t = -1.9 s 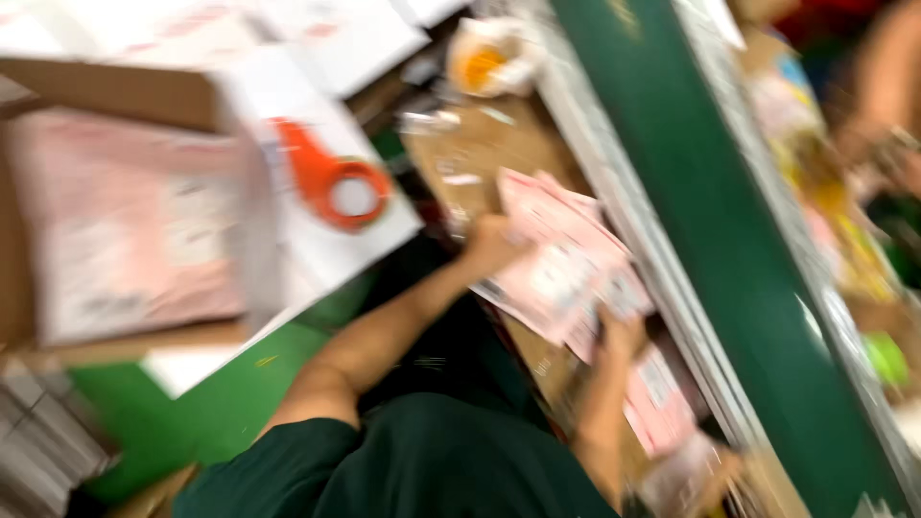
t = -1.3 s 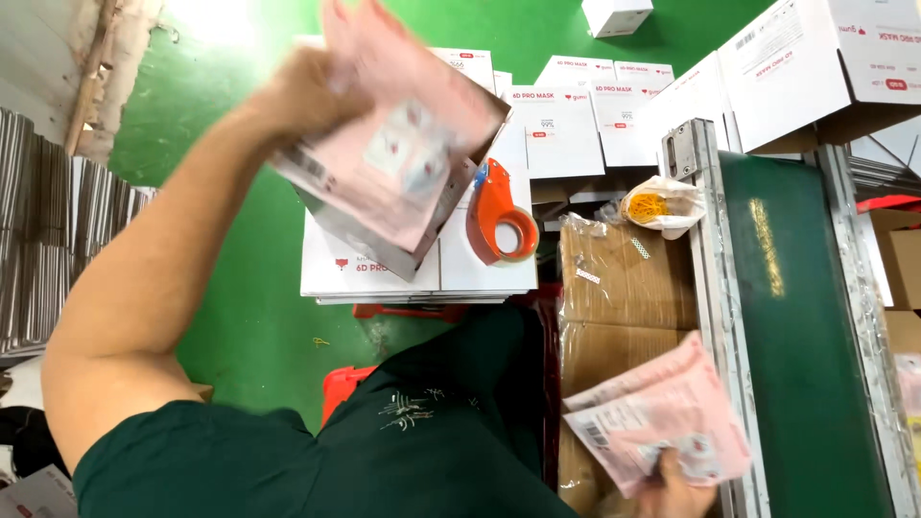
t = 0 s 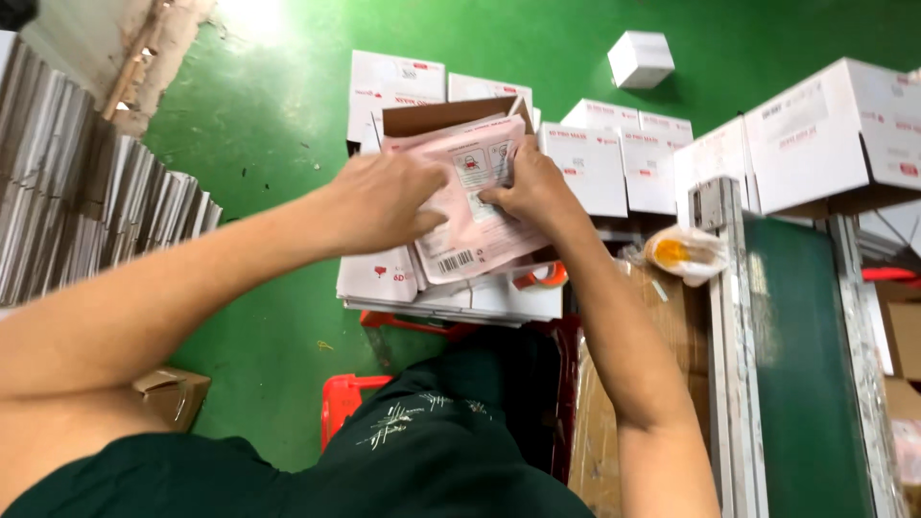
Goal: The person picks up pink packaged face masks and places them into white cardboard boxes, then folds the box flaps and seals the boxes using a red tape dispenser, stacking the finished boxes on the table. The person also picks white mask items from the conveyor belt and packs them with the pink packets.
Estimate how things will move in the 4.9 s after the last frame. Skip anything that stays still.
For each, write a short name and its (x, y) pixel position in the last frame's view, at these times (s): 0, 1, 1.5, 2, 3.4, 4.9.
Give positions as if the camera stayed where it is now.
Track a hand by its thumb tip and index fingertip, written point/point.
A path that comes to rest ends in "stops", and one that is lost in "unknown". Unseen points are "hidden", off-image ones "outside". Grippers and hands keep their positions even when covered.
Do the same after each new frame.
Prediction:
white cardboard box: (458, 187) (469, 203) (451, 208) (450, 220) (431, 217) (423, 227)
bunch of pink mask packets: (468, 199) (494, 197) (494, 197) hidden hidden hidden
red tape dispenser: (541, 276) (541, 276) (541, 276) (541, 276) (547, 189) (468, 232)
left hand: (436, 226)/(422, 201) (480, 166)/(480, 148) (411, 231)/(412, 212) (427, 234)/(429, 211) (452, 203)/(457, 144) (421, 104)/(420, 112)
right hand: (486, 195)/(517, 146) (443, 242)/(463, 200) (498, 256)/(500, 234) (470, 221)/(482, 187) (565, 250)/(564, 212) (499, 242)/(489, 235)

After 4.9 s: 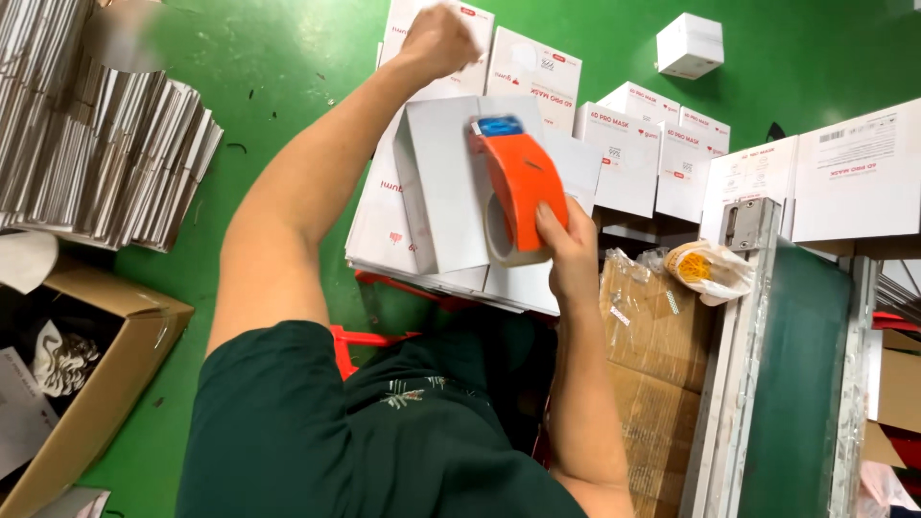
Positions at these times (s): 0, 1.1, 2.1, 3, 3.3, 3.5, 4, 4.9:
white cardboard box: (463, 180) hidden (516, 19) hidden hidden hidden hidden hidden
red tape dispenser: (518, 190) (562, 347) (682, 453) (737, 470) stops
white cardboard box: (386, 223) (386, 223) (386, 223) (386, 223) (447, 186) (503, 185) (576, 215) (550, 231)
right hand: (542, 208)/(531, 200) (524, 355)/(523, 341) (609, 461)/(633, 460) (574, 381)/(612, 357) (568, 345)/(557, 296) (602, 347)/(593, 289) (700, 339)/(672, 291) (674, 239)/(679, 225)

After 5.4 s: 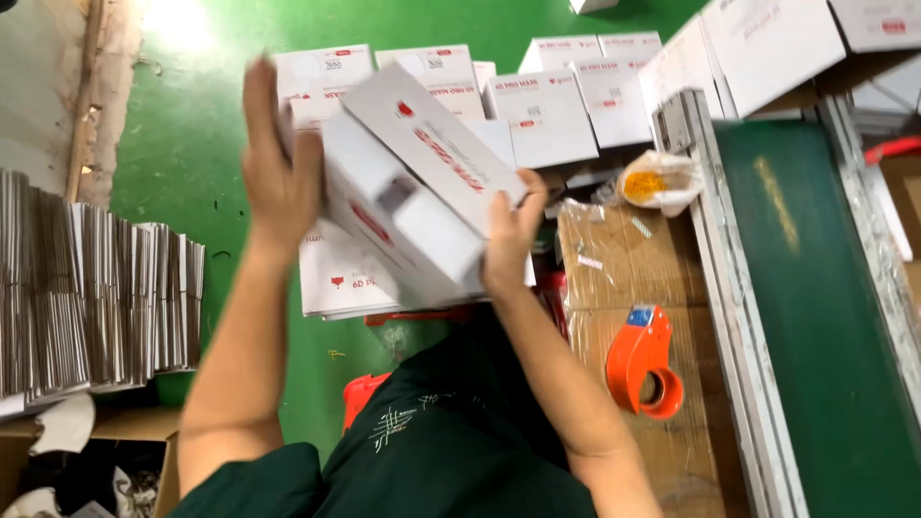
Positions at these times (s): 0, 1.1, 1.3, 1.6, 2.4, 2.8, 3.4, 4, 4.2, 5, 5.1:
red tape dispenser: (643, 363) (571, 172) (425, 127) (434, 146) (439, 139) (443, 167) (447, 170) (491, 303) (482, 299) (474, 180) (472, 206)
white cardboard box: (410, 180) (391, 185) (366, 192) (353, 205) (373, 192) (386, 182) (352, 173) (356, 168) (351, 174) (354, 168) (615, 368)
left hand: (316, 127)/(259, 68) (400, 84)/(370, 93) (393, 80)/(371, 87) (334, 7)/(354, 62) (379, 25)/(384, 37) (384, 75)/(365, 79) (401, 49)/(362, 57) (438, 191)/(404, 154) (413, 226)/(416, 170) (331, 266)/(343, 249) (384, 284)/(398, 279)
right hand: (497, 195)/(517, 166) (623, 246)/(611, 188) (520, 163)/(504, 125) (501, 182)/(480, 152) (482, 158)/(467, 140) (477, 161)/(462, 165) (480, 195)/(466, 182) (517, 337)/(512, 321) (493, 337)/(494, 318) (475, 248)/(486, 221) (519, 290)/(537, 266)

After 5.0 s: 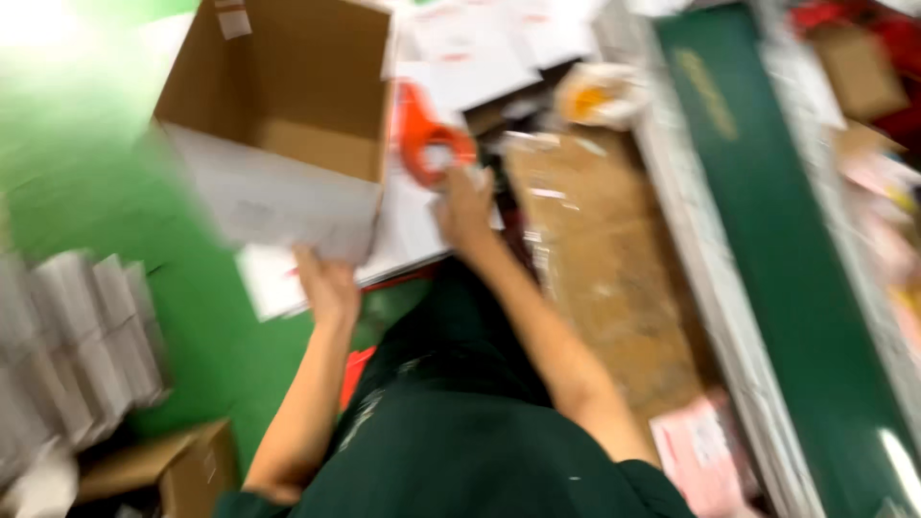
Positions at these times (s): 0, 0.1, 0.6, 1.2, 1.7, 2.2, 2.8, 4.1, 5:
red tape dispenser: (429, 137) (436, 168) stops
white cardboard box: (273, 129) (363, 190) stops
bunch of white face masks: hidden outside outside outside (909, 509) (871, 511) (708, 471) outside (703, 517)
pink mask pouch: (701, 458) (701, 458) (701, 458) (701, 458) (701, 458) (701, 458) (701, 458) outside (767, 453)
left hand: (294, 249)/(304, 230) (353, 258)/(368, 251) (563, 489)/(581, 484) (549, 488)/(552, 483) (543, 499)/(548, 501) (635, 469)/(689, 467) (639, 445)/(679, 444) outside/(661, 516) (659, 473)/(675, 462)
right hand: (440, 205)/(446, 175) (491, 240)/(504, 213) outside (819, 467)/(888, 475) (824, 467)/(848, 449) (790, 517)/(839, 509) (635, 476)/(688, 468) outside (727, 498)/(752, 493)

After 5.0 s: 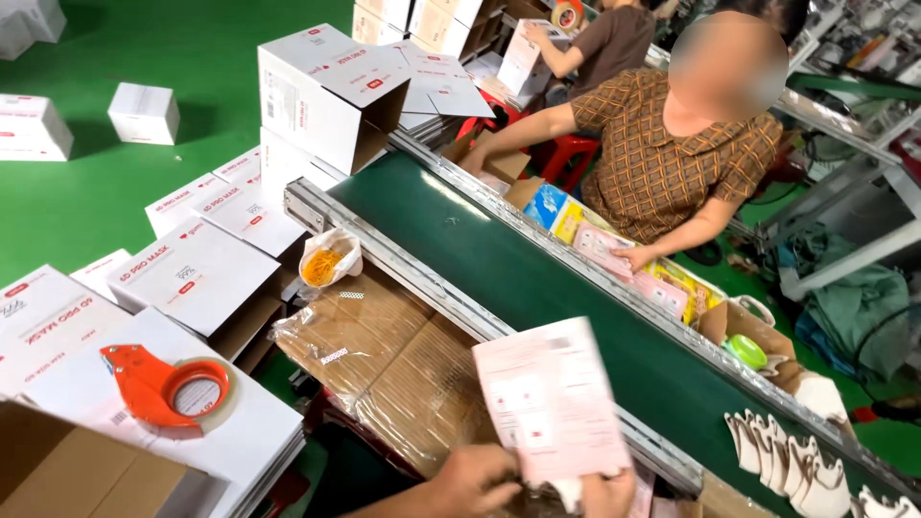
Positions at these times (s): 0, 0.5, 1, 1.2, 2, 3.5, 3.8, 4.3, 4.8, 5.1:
pink mask pouch: (551, 400) (523, 401) (521, 409) (558, 462) (526, 454) (380, 345) stops
left hand: (514, 486)/(515, 465) (519, 449)/(512, 413) (526, 496)/(535, 477) (519, 497)/(525, 449) (491, 437)/(496, 436) (499, 461)/(505, 438) stops
right hand: (581, 447)/(591, 426) (542, 451)/(542, 424) (548, 451)/(540, 442) (561, 481)/(551, 465) (579, 471)/(576, 462) (474, 465)/(500, 437) stops

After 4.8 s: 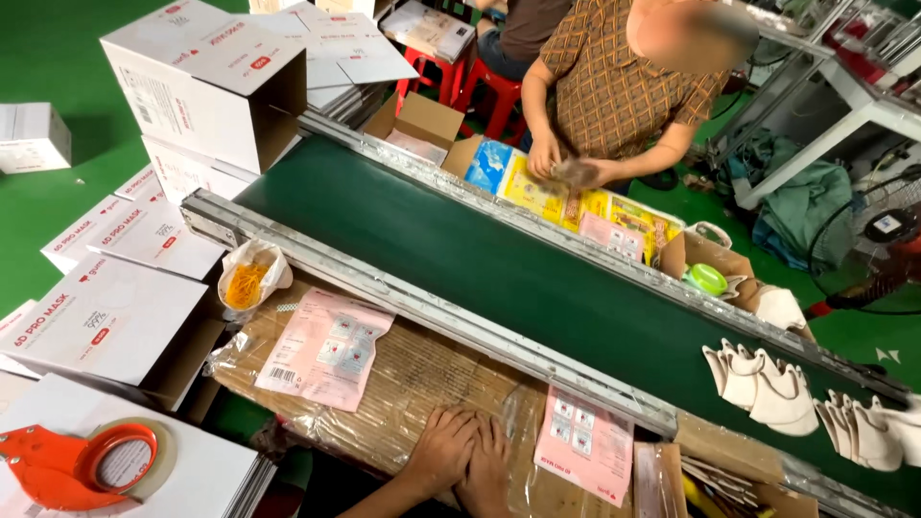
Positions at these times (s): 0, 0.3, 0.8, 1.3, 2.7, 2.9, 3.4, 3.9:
bunch of white face masks: (763, 388) (763, 388) (763, 388) (763, 388) (574, 378) (538, 421) (499, 446) (500, 447)
left hand: (472, 440)/(477, 417) (473, 440)/(476, 418) (476, 495)/(479, 442) outside/(463, 493) (496, 467)/(511, 433) (493, 446)/(514, 422) (471, 456)/(468, 421) (473, 471)/(484, 430)
right hand: (461, 448)/(474, 419) (459, 450)/(474, 418) (463, 453)/(478, 425) (606, 401)/(615, 386) (575, 399)/(593, 376) (548, 455)/(559, 422) (484, 481)/(499, 430) (492, 478)/(498, 432)

